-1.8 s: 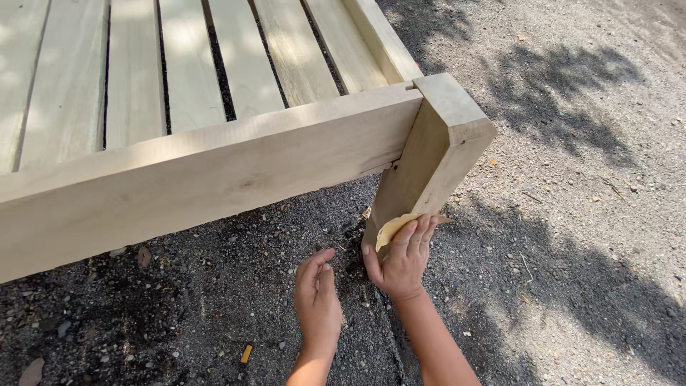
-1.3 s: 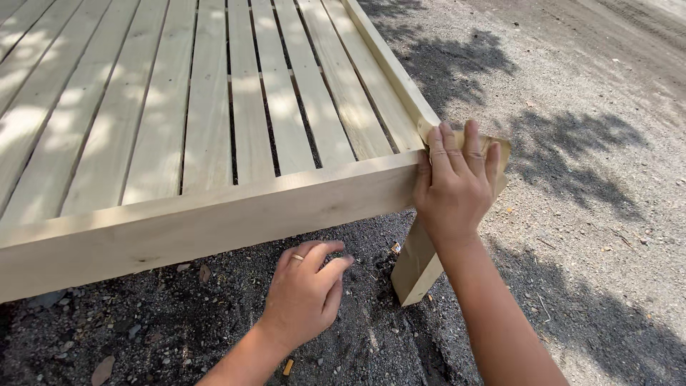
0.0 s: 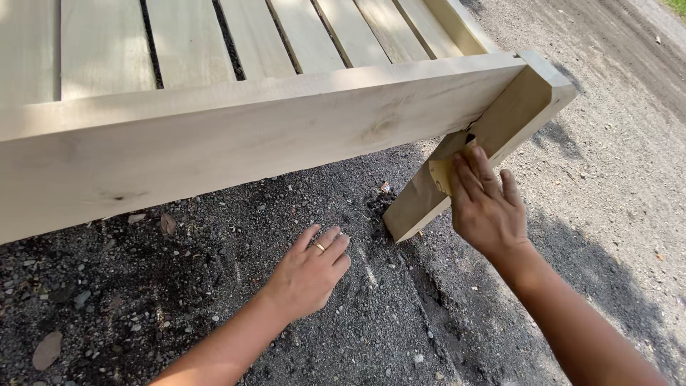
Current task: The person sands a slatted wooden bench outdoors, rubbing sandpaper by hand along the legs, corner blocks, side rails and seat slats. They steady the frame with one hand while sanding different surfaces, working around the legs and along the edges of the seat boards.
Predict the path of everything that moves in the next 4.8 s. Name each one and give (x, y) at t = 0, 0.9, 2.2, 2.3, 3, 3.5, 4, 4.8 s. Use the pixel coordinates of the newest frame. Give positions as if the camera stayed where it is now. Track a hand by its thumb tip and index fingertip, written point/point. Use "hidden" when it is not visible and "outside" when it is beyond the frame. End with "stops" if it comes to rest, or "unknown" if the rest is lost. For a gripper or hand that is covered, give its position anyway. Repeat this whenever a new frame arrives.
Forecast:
folded tan and black sandpaper: (450, 170) (450, 160) (433, 121) (333, 145) (408, 108) (170, 176) (37, 165) (70, 176)
left hand: (332, 272)/(344, 258) (309, 261)/(320, 245) (178, 98)/(147, 118) (179, 96)/(148, 115) (196, 95)/(166, 109) (4, 105)/(35, 45) outside outside
right hand: (462, 201)/(454, 174) (441, 196)/(431, 168) (407, 125)/(431, 109) (314, 154)/(350, 128) (374, 130)/(402, 97) (196, 197)/(162, 177) (65, 193)/(9, 153) (136, 191)/(60, 181)

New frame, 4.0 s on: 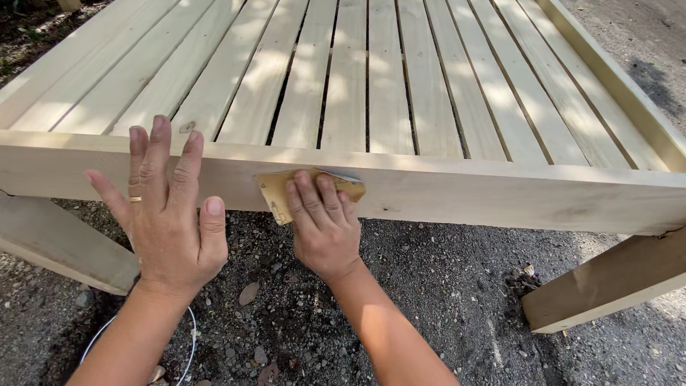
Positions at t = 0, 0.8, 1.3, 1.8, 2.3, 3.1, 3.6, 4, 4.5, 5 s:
folded tan and black sandpaper: (305, 191) (315, 201) (303, 194) (387, 203) (374, 203) (564, 225) (401, 210) (275, 198) (384, 203) (490, 199)
left hand: (212, 194)/(196, 137) (231, 163)/(219, 124) (257, 180)/(231, 125) (252, 180)/(222, 126) (248, 184)/(221, 130) (308, 210)/(304, 136) (269, 194)/(271, 135) (188, 150)/(186, 108) (167, 150)/(176, 114) (206, 155)/(211, 122)
right hand: (309, 211)/(300, 181) (346, 222)/(310, 203) (341, 221)/(308, 202) (416, 224)/(392, 206) (404, 225)/(387, 208) (568, 236)/(544, 211) (408, 229)/(382, 212) (295, 227)/(272, 203) (389, 221)/(371, 203) (495, 216)/(468, 189)

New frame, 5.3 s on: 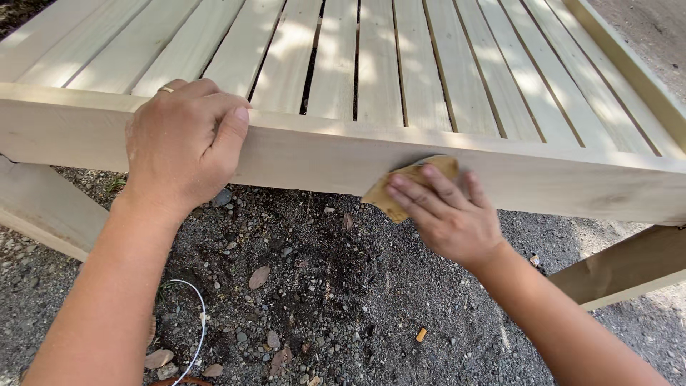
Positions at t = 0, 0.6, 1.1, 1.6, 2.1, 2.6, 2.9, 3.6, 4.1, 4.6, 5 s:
folded tan and black sandpaper: (407, 186) (525, 189) (490, 187) (287, 168) (280, 152) (270, 147) (75, 137) (211, 165) (35, 181) (53, 142) (99, 148)
left hand: (241, 112)/(242, 116) (241, 122)/(238, 121) (216, 93)/(220, 80) (197, 77)/(213, 58) outside outside outside outside (32, 181)/(35, 176) (96, 148)/(69, 137) (121, 144)/(94, 127)
right hand: (418, 211)/(394, 189) (523, 204)/(509, 176) (490, 202)/(472, 174) (308, 196)/(275, 167) (285, 184)/(260, 152) (294, 174)/(248, 152) (138, 168)/(83, 138) (242, 184)/(185, 157) (83, 88)/(89, 84) (81, 105)/(117, 99) (86, 109)/(121, 104)

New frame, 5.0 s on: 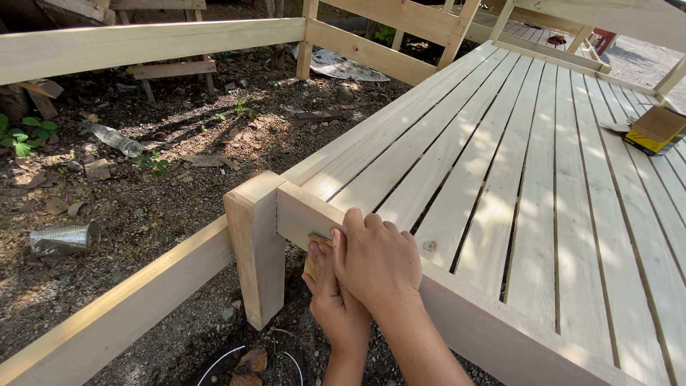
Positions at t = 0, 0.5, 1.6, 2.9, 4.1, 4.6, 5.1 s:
folded tan and black sandpaper: (318, 250) (286, 226) (246, 268) (256, 236) (255, 257) (253, 286) (252, 284)
left hand: (335, 255)/(322, 232) (329, 259)/(317, 242) (261, 270)/(243, 259) (267, 250)/(260, 235) (270, 262)/(252, 248) (261, 285)/(251, 280) (261, 281)/(253, 272)
right hand: (337, 232)/(358, 235) (338, 227)/(360, 233) (297, 200)/(319, 190) (301, 184)/(315, 181) (299, 182)/(313, 178) (302, 175)/(315, 172) (304, 176)/(317, 174)

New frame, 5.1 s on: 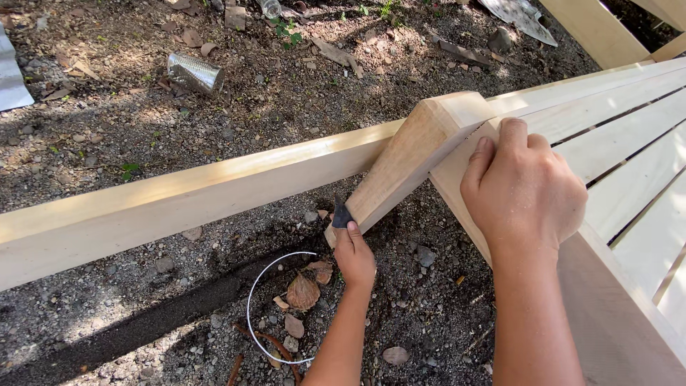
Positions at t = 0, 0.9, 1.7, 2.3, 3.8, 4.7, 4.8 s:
folded tan and black sandpaper: (341, 216) (322, 229) (345, 214) (338, 223) (397, 207) (393, 208) (386, 213)
left hand: (352, 218)/(345, 203) (336, 233)/(346, 236) (355, 230)/(360, 242) (345, 234)/(345, 235) (381, 147)/(352, 152) stops
right hand: (491, 140)/(507, 145) (488, 146)/(503, 151) (401, 259)/(393, 237) (383, 287)/(383, 271) (374, 217)/(392, 203) (379, 214)/(404, 193) (373, 220)/(396, 196)

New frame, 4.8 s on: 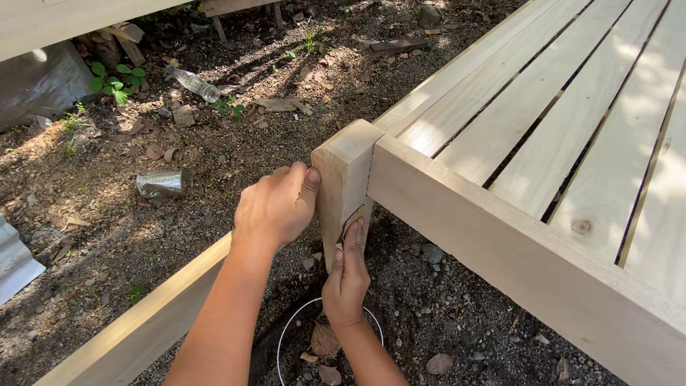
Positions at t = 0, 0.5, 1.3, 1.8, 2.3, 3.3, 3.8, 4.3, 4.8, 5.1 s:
folded tan and black sandpaper: (352, 224) (359, 247) (365, 263) (359, 257) (356, 260) (354, 263) (356, 263) (359, 226) (356, 218) (366, 237)
right hand: (343, 235)/(354, 204) (347, 256)/(350, 246) (357, 269)/(359, 267) (356, 261)/(371, 250) (340, 283)/(356, 253) (345, 286)/(365, 253) (346, 282)/(363, 251) (318, 271)/(363, 238) (309, 279)/(360, 232) (326, 271)/(371, 233)

